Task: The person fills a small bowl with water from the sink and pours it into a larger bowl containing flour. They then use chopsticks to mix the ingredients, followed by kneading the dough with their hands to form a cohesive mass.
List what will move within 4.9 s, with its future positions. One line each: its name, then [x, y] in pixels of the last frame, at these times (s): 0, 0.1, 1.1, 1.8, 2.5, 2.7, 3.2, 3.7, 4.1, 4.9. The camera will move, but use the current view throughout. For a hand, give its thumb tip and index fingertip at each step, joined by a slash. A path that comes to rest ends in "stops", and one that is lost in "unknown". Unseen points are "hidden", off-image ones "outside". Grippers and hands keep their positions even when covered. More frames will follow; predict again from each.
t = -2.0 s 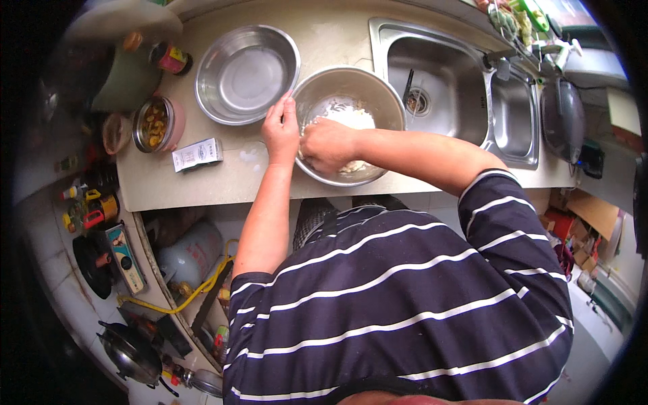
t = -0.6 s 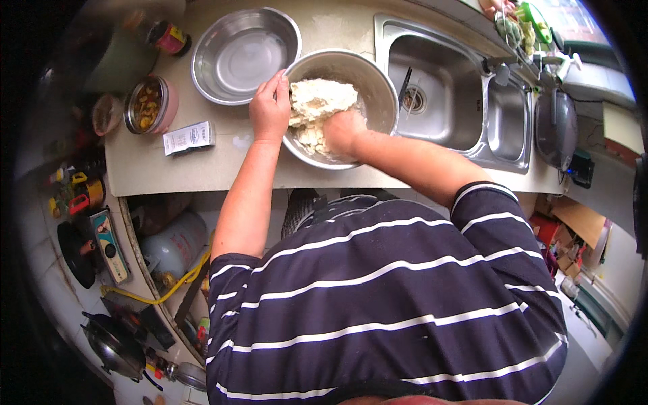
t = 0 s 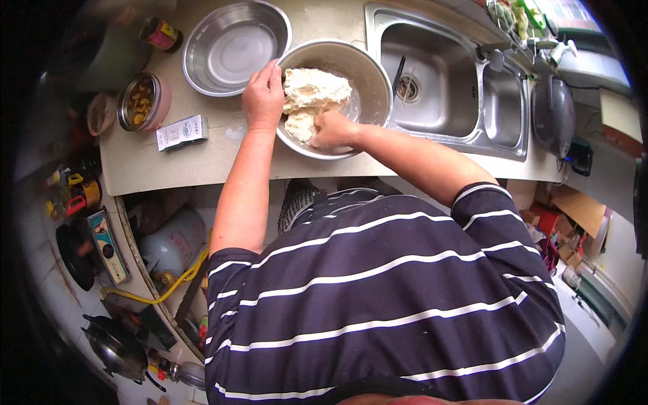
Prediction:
lump of pale dough: [314, 99] [314, 100] [318, 104] [316, 106] [320, 107] [321, 109] [321, 130] [320, 119] [331, 115] [330, 116]
right hand: [316, 141]/[322, 137] [322, 141]/[328, 136] [324, 127]/[322, 127] [295, 103]/[298, 73] [301, 92]/[312, 80] [297, 85]/[310, 76] [337, 140]/[329, 126] [309, 107]/[306, 94] [337, 88]/[344, 89] [331, 100]/[338, 101]

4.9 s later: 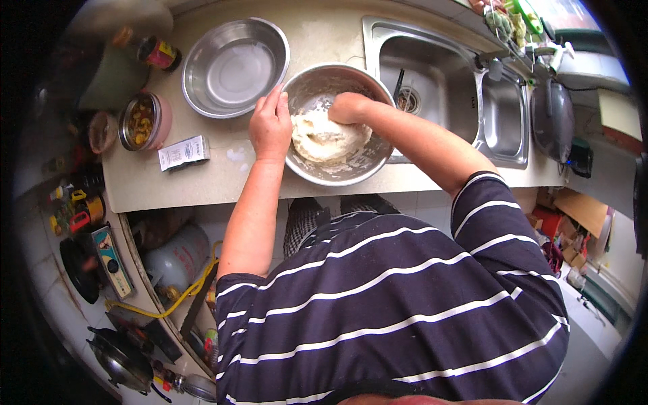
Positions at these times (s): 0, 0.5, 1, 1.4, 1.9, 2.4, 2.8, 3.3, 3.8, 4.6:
left hand: [285, 95]/[283, 85] [280, 96]/[278, 87] [280, 97]/[278, 88] [280, 97]/[277, 88] [280, 97]/[277, 87] [275, 97]/[275, 88] [271, 98]/[271, 89] [272, 97]/[270, 89] [280, 94]/[277, 86] [285, 92]/[282, 84]
right hand: [331, 118]/[338, 118] [321, 111]/[330, 113] [293, 116]/[301, 114] [324, 108]/[328, 106] [304, 99]/[309, 102] [298, 101]/[303, 100] [305, 94]/[310, 92] [300, 113]/[301, 111] [302, 107]/[303, 104] [334, 140]/[326, 118]

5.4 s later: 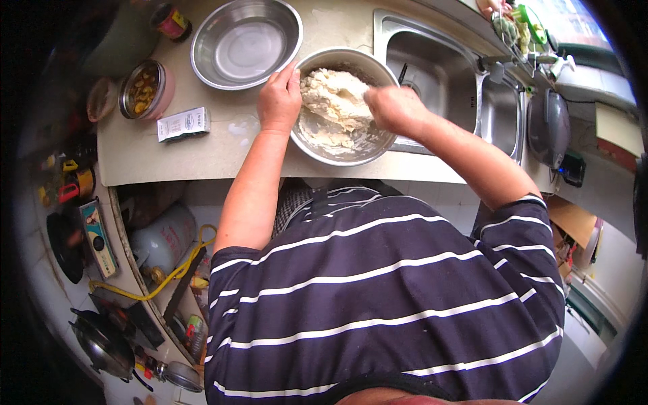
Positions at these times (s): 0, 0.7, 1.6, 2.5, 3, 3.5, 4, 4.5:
right hand: [369, 112]/[371, 104] [308, 131]/[304, 120] [293, 134]/[291, 137] [299, 139]/[302, 137] [299, 133]/[301, 134] [304, 138]/[297, 134] [303, 149]/[291, 138] [302, 131]/[295, 122]

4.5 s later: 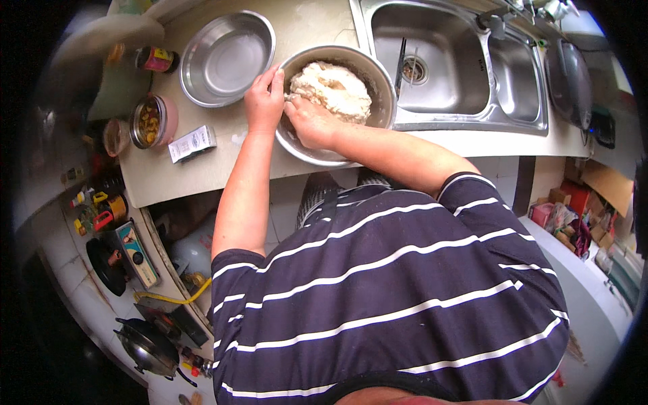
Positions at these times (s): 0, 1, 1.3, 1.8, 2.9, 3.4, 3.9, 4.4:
lump of pale dough: [330, 91] [334, 94] [334, 94] [330, 91] [329, 116] [329, 114] [323, 116] [328, 115]
right hand: [302, 128]/[294, 121] [333, 148]/[332, 143] [308, 132]/[308, 131] [338, 129]/[337, 124] [331, 108]/[337, 76] [297, 102]/[304, 88] [316, 113]/[316, 86] [310, 128]/[298, 112]

